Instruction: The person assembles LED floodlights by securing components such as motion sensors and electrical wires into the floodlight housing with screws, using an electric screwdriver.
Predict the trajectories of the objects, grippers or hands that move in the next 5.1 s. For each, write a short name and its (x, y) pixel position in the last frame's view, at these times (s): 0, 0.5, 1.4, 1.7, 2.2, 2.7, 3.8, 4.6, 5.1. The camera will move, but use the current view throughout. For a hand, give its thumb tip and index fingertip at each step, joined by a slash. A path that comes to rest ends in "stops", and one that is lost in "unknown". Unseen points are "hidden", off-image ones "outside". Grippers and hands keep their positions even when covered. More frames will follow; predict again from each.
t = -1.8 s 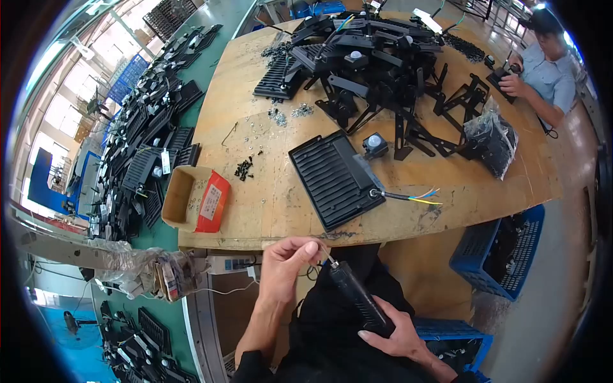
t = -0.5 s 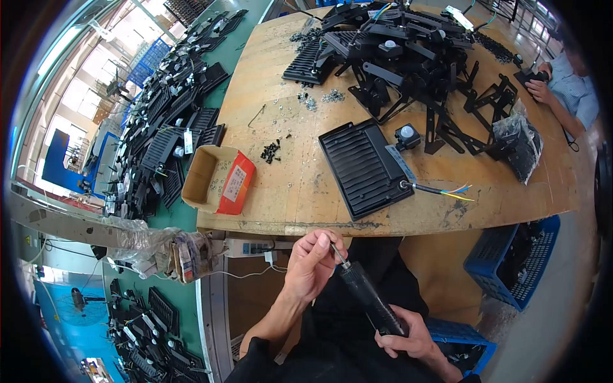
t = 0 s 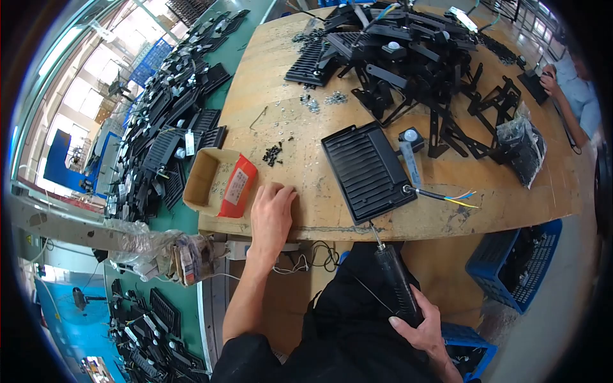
black electric screwdriver: (397, 282) (410, 281) (406, 276) (403, 274) (401, 274) (404, 272) (411, 268) (425, 263) (431, 283)
black floodlight with motion sensor: (369, 173) (369, 173) (369, 173) (369, 173) (369, 173) (369, 173) (373, 177) (375, 179) (366, 208)
black metal mounting bracket: (336, 184) (336, 184) (348, 198) (322, 161) (335, 156) (335, 177) (347, 194) hidden hidden
left hand: (286, 195)/(287, 187) (284, 190)/(288, 185) (356, 141)/(357, 137) (369, 204)/(373, 200) (373, 203)/(374, 204) (343, 172)/(346, 158) (379, 139)/(381, 123) (385, 151)/(392, 139) (375, 191)/(382, 167)
right hand: (392, 321)/(406, 283) (404, 317)/(414, 288) (402, 314)/(407, 281) (399, 312)/(406, 279) (398, 314)/(409, 277) (397, 308)/(407, 275) (404, 305)/(421, 267) (441, 286)/(413, 276) (432, 327)/(431, 298)

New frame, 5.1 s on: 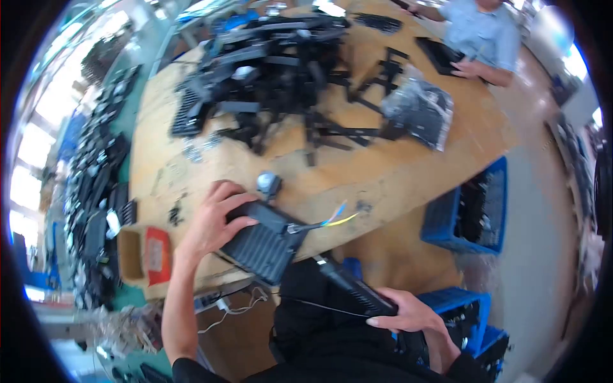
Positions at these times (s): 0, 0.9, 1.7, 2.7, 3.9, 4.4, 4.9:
black electric screwdriver: (354, 287) (339, 255) (340, 273) (308, 324) (335, 290) (331, 295) (321, 293)
black floodlight with motion sensor: (261, 239) (263, 198) stops
left hand: (255, 224)/(254, 199) (168, 204)/(169, 201) (176, 215)/(175, 209) (230, 302)/(236, 297) (181, 200)/(181, 197) (180, 196)/(182, 195) (257, 235)/(257, 230)
right hand: (370, 329)/(362, 299) (337, 291)/(344, 276) (340, 314)/(345, 278) (327, 357)/(318, 313) (337, 328)/(341, 286) (335, 329)/(339, 290) (326, 330)/(328, 292)

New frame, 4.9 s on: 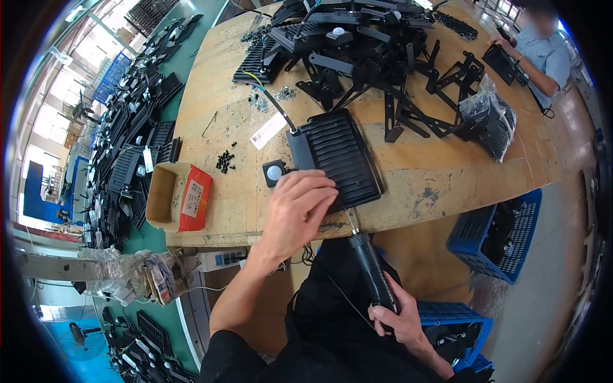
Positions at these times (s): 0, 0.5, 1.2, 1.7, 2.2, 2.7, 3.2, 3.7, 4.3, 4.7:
black electric screwdriver: (374, 273) (376, 273) (379, 269) (372, 272) (360, 278) (365, 276) (406, 262) (399, 278) (396, 267) (393, 224)
black floodlight with motion sensor: (334, 161) (334, 161) (335, 167) (333, 168) (333, 167) (333, 168) (334, 163) (219, 279) (135, 363) (105, 365)
black metal mounting bracket: (369, 153) (369, 153) (372, 164) (370, 166) (370, 165) (369, 163) (368, 151) (239, 275) hidden hidden
left hand: (330, 198)/(332, 192) (340, 207)/(344, 200) (362, 137)/(354, 120) (353, 132)/(349, 120) (349, 131)/(349, 119) (349, 134)/(347, 115) (296, 173)/(273, 161) (189, 304)/(162, 297) (129, 379)/outside (99, 358)/(96, 369)
right hand: (373, 312)/(378, 273) (376, 310)/(381, 271) (377, 301)/(388, 259) (369, 305)/(386, 262) (357, 311)/(359, 281) (391, 306)/(357, 285) (403, 297)/(404, 279) (402, 293)/(400, 300) (397, 276)/(393, 287) (391, 240)/(389, 223)

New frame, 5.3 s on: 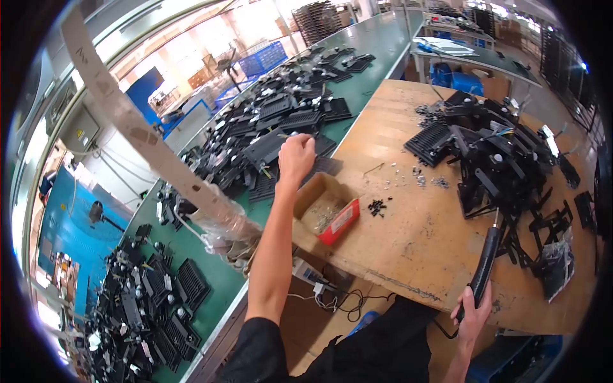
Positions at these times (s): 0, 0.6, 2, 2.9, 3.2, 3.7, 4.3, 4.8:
black electric screwdriver: (482, 268) (482, 269) (502, 296) (475, 312) (472, 306) (481, 287) (473, 271) (471, 272)
black floodlight with motion sensor: (324, 169) (316, 169) (452, 261) (435, 251) (436, 251) (433, 246) stops
left hand: (311, 140)/(310, 139) (318, 160)/(307, 160) (453, 250)/(478, 240) (412, 289)/(445, 282) (396, 290)/(424, 276) (307, 272)/(310, 257) (363, 270)/(367, 259) (366, 239)/(366, 235)
right hand: (472, 288)/(479, 274) (471, 288)/(482, 268) (490, 312)/(496, 300) (460, 338)/(481, 317) (461, 329)/(483, 303) (476, 314)/(489, 292) (458, 288)/(486, 275) (510, 178)/(514, 140)

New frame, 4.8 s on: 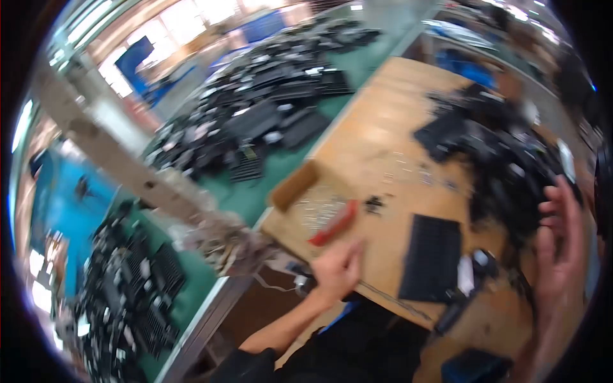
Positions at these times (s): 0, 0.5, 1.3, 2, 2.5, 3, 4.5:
black floodlight with motion sensor: (253, 122) (253, 122) (251, 99) (275, 104) (323, 77) hidden (548, 155)
black floodlight with motion sensor: hidden (202, 145) (202, 145) (204, 120) (223, 98) (460, 17) (521, 71)
left hand: (357, 248)/(358, 243) (340, 235)/(344, 225) (193, 115)/(171, 137) (187, 107)/(196, 120) (209, 73)/(208, 80) outside (471, 52)/(463, 48)
right hand: (548, 227)/(560, 178) (287, 106)/(282, 83) (238, 94)/(237, 92) (281, 76)/(275, 84) (316, 33)/(309, 51) unknown

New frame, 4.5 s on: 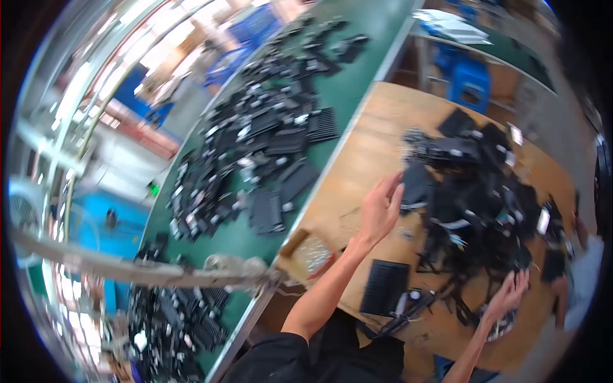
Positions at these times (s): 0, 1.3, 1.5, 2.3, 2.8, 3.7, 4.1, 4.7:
black floodlight with motion sensor: (222, 208) (225, 200) (226, 202) (227, 201) (243, 159) (508, 208) (493, 200) (477, 192)
black floodlight with motion sensor: (266, 210) (266, 210) (266, 210) (267, 211) (296, 181) (514, 248) (511, 274) (507, 273)
left hand: (402, 186)/(400, 172) (250, 187)/(251, 192) (253, 188)/(254, 192) (242, 190)/(243, 196) (225, 148)/(229, 148) (539, 188)/(532, 189) (521, 199)/(517, 193) (470, 253)/(474, 235)
right hand: (513, 276)/(525, 270) (355, 251)/(362, 239) (287, 230)/(277, 219) (277, 232)/(274, 232) (283, 189)/(281, 187) (545, 233)/(543, 238) (535, 233)/(532, 237) (537, 246)/(545, 236)

